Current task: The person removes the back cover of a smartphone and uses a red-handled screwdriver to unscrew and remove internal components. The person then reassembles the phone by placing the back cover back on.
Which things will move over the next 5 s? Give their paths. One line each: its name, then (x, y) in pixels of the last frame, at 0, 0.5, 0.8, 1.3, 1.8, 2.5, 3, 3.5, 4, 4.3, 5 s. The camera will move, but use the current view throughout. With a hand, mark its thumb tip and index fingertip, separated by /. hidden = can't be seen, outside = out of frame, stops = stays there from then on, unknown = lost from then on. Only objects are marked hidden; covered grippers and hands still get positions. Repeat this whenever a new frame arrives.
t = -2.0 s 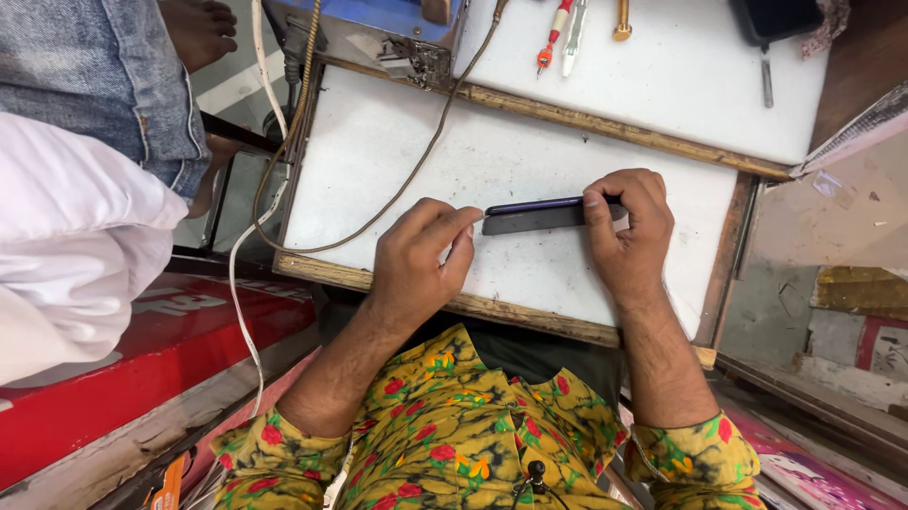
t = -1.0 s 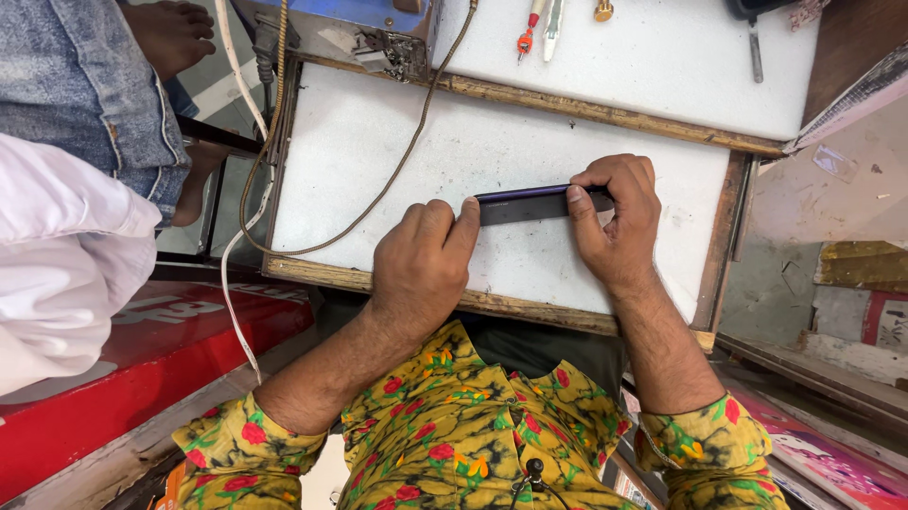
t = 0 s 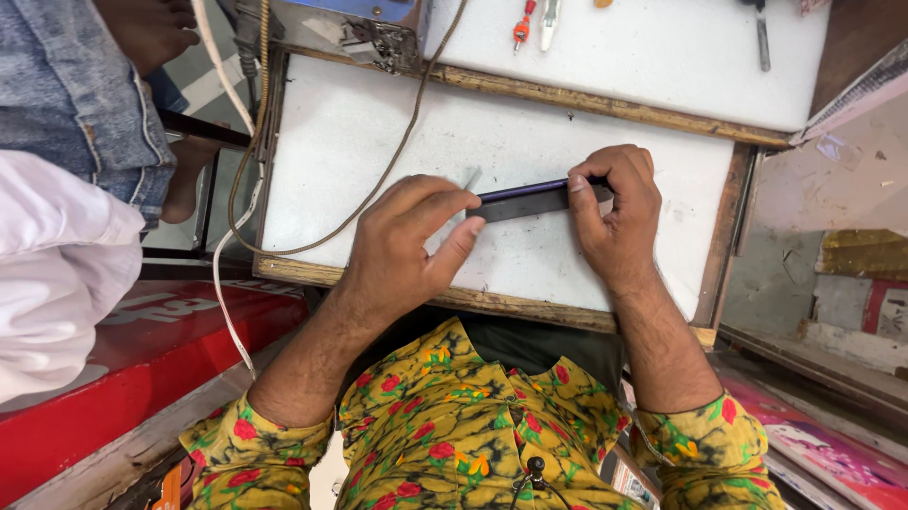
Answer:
thin metal pry blade: (471, 180) hidden hidden hidden hidden hidden hidden hidden hidden hidden (477, 201)
left hand: (475, 225)/(470, 203) (487, 207)/(500, 186) (487, 209)/(503, 184) (498, 212)/(508, 193) (479, 219)/(500, 197) (450, 236)/(456, 211) (450, 220)/(465, 205) (457, 224)/(471, 197) (454, 222)/(468, 195) (464, 214)/(472, 195) (466, 213)/(466, 196)
right hand: (578, 176)/(579, 180) (573, 177)/(574, 181) (573, 176)/(576, 179) (568, 180)/(573, 180) (564, 180)/(572, 183) (561, 186)/(571, 191) (569, 183)/(577, 185) (576, 188)/(582, 187) (572, 194)/(583, 197) (573, 188)/(588, 194) (587, 181)/(599, 188)

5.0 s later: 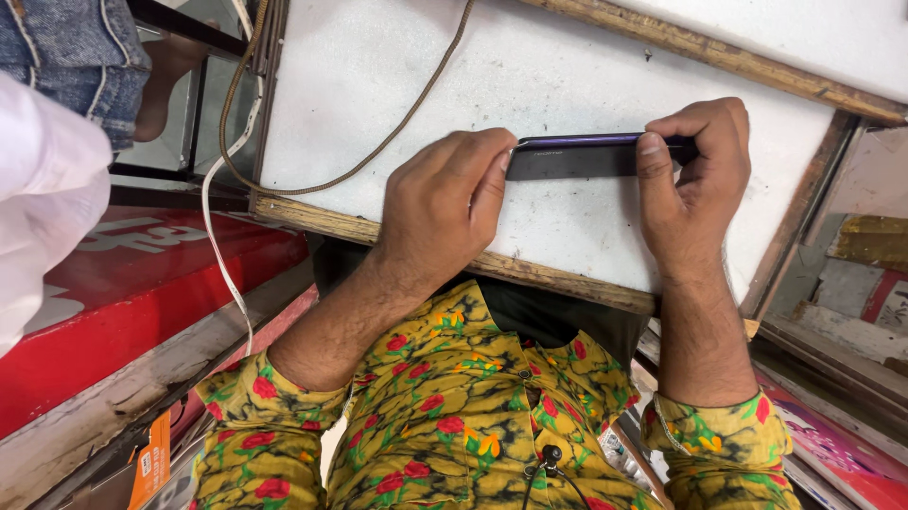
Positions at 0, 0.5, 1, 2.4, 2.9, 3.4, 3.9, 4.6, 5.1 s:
purple smartphone body: (596, 140) (596, 142) (599, 143) (623, 158) (615, 169) (614, 171) (612, 172) (614, 167) (613, 162)
black phone back cover: (590, 162) (592, 163) (594, 163) (596, 171) (540, 185) (537, 188) (536, 196) (563, 195) (580, 190)
thin metal pry blade: (518, 143) hidden hidden (525, 174) (515, 183) (523, 184) (512, 185) hidden hidden
left hand: (501, 158)/(505, 136) (498, 167)/(516, 134) (512, 170)/(518, 135) (488, 178)/(520, 158) (495, 194)/(511, 170) (487, 204)/(504, 186) (476, 211)/(493, 192) (482, 216)/(497, 193) (522, 194)/(507, 186)
right hand: (645, 133)/(657, 142) (648, 132)/(659, 143) (642, 144)/(657, 147) (552, 203)/(565, 178) (565, 205)/(563, 180) (565, 213)/(562, 185) (565, 209)/(564, 192) (553, 216)/(568, 161) (556, 208)/(620, 145)

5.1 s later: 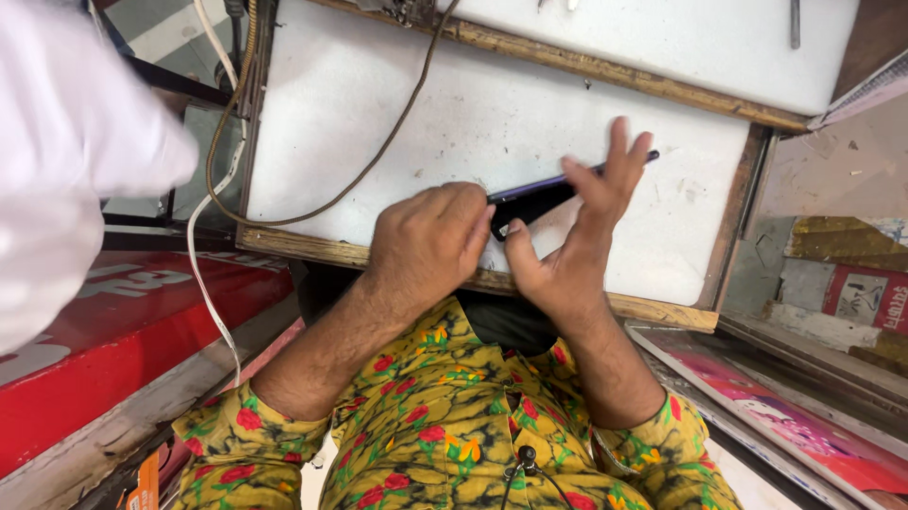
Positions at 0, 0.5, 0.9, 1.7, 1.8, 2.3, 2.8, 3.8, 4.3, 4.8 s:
purple smartphone body: (567, 178) (570, 182) (564, 185) (538, 163) (534, 160) (588, 132) (625, 154) (661, 150) (649, 148) (649, 155)
black phone back cover: (542, 204) (559, 204) (553, 208) (537, 192) (539, 191) (597, 147) (620, 179) (674, 168) (647, 191) (651, 203)
thin metal pry blade: hidden hidden hidden (487, 163) (503, 158) (612, 123) (561, 132) (626, 183) (594, 188) (573, 197)
left hand: (491, 211)/(477, 205) (490, 215)/(476, 208) (485, 216)/(468, 216) (478, 189)/(463, 189) (491, 186)/(469, 186) (591, 150)/(562, 138) (548, 155)/(539, 135) (579, 208)/(604, 177) (567, 214)/(563, 200) (549, 227)/(555, 203)
right hand: (522, 222)/(571, 163) (603, 201)/(684, 136) (595, 205)/(659, 139) (544, 228)/(599, 146) (520, 239)/(578, 149) (519, 190)/(590, 170) (566, 182)/(654, 164) (657, 157)/(654, 176) (675, 197)/(656, 178) (686, 225)/(661, 181)

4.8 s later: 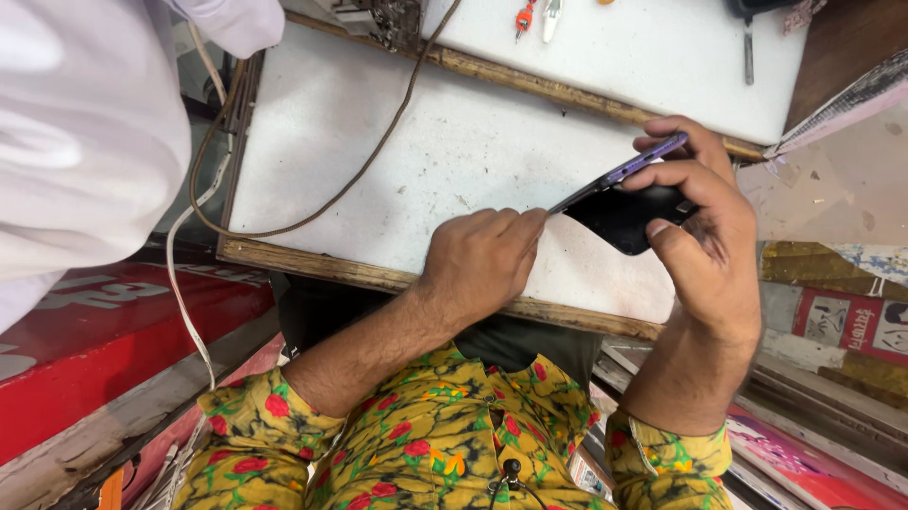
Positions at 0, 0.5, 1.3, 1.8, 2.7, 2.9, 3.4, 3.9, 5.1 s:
purple smartphone body: (624, 170) (619, 177) (592, 166) (550, 165) (531, 155) (520, 153) (498, 171) (487, 198) (505, 221)
black phone back cover: (627, 215) (631, 221) (611, 179) (568, 168) (621, 127) (625, 122) (540, 122) (567, 141) (543, 149)
red-handled screwdriver: (525, 17) (525, 17) (525, 17) (525, 17) (525, 17) (525, 17) (525, 17) (525, 17) outside
thin metal pry blade: (555, 211) (449, 82) hidden hidden hidden hidden hidden hidden hidden
left hand: (532, 240)/(538, 217) (423, 115)/(424, 88) (573, 225)/(598, 122) (552, 222)/(559, 113) (516, 186)/(517, 79) (504, 177)/(496, 73) (467, 183)/(456, 92) (454, 203)/(438, 134) (526, 18)/outside
right hand: (659, 236)/(635, 194) (661, 251)/(639, 192) (619, 200)/(657, 100) (556, 225)/(589, 124) (612, 176)/(586, 142) (597, 176)/(583, 133) (595, 187)/(587, 122) (607, 172)/(606, 128) (540, 205)/(548, 164)

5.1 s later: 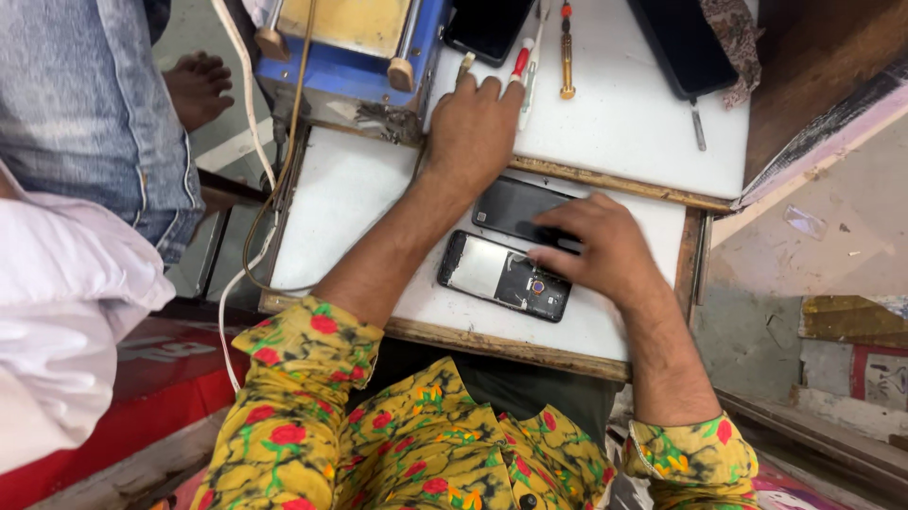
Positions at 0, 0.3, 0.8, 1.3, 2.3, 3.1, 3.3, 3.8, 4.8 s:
black phone back cover: (532, 213) (533, 212) (533, 212) (533, 212) (530, 216) (498, 209) stops
red-handled screwdriver: (522, 61) (498, 82) (415, 212) (444, 210) hidden hidden (459, 220) (469, 225) (458, 213)
left hand: (508, 112)/(515, 87) (482, 122)/(485, 98) (427, 242)/(419, 219) (462, 233)/(435, 182) (469, 244)/(479, 223) (469, 232)/(481, 213) (470, 230)/(450, 213) (475, 232)/(478, 208) (472, 224)/(461, 198)
right hand: (534, 261)/(539, 225) (503, 310)/(476, 254) (530, 248)/(526, 231) (520, 253)/(515, 240) (573, 212)/(584, 218) (559, 218)/(558, 211) (524, 253)/(519, 234) (527, 243)/(531, 236) (542, 226)/(547, 220)

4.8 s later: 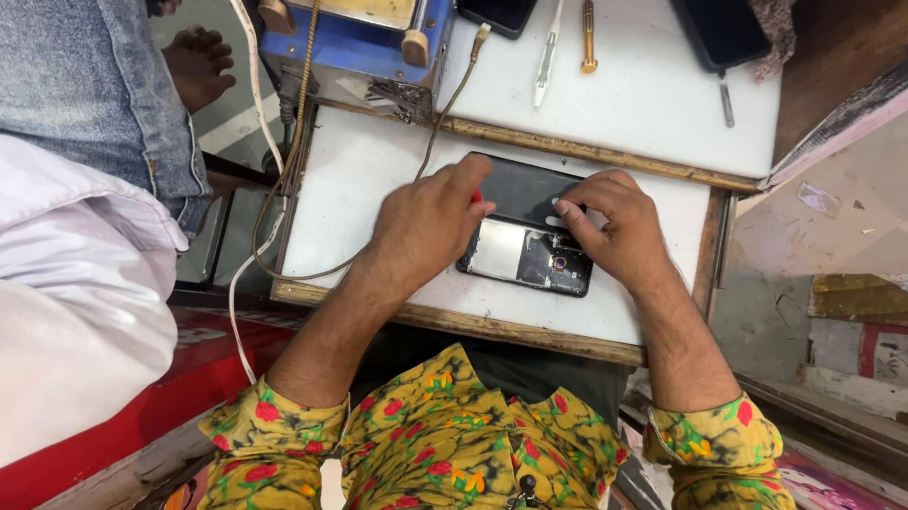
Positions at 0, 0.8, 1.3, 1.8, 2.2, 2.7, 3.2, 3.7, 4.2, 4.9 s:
purple smartphone body: (525, 256) (520, 257) (522, 255) (520, 256) (527, 254) (527, 254) (527, 254) (527, 254) (528, 254) (501, 262)
red-handled screwdriver: (477, 197) (458, 197) (450, 200) (432, 208) (445, 230) (448, 230) (463, 234) (480, 238) (475, 223) hidden
left hand: (490, 208)/(478, 181) (475, 198)/(459, 154) (467, 197)/(446, 162) (452, 208)/(418, 172) (466, 228)/(440, 195) (476, 233)/(448, 198) (493, 247)/(477, 229) (484, 234)/(488, 210) (487, 233)/(478, 201) (485, 236)/(480, 214)
right hand: (560, 209)/(565, 203) (524, 232)/(521, 214) (521, 232)/(518, 212) (504, 212)/(520, 205) (576, 169)/(583, 173) (567, 188)/(577, 189) (555, 200)/(564, 198) (551, 205)/(558, 201) (530, 226)/(535, 216) (497, 258)/(492, 242)

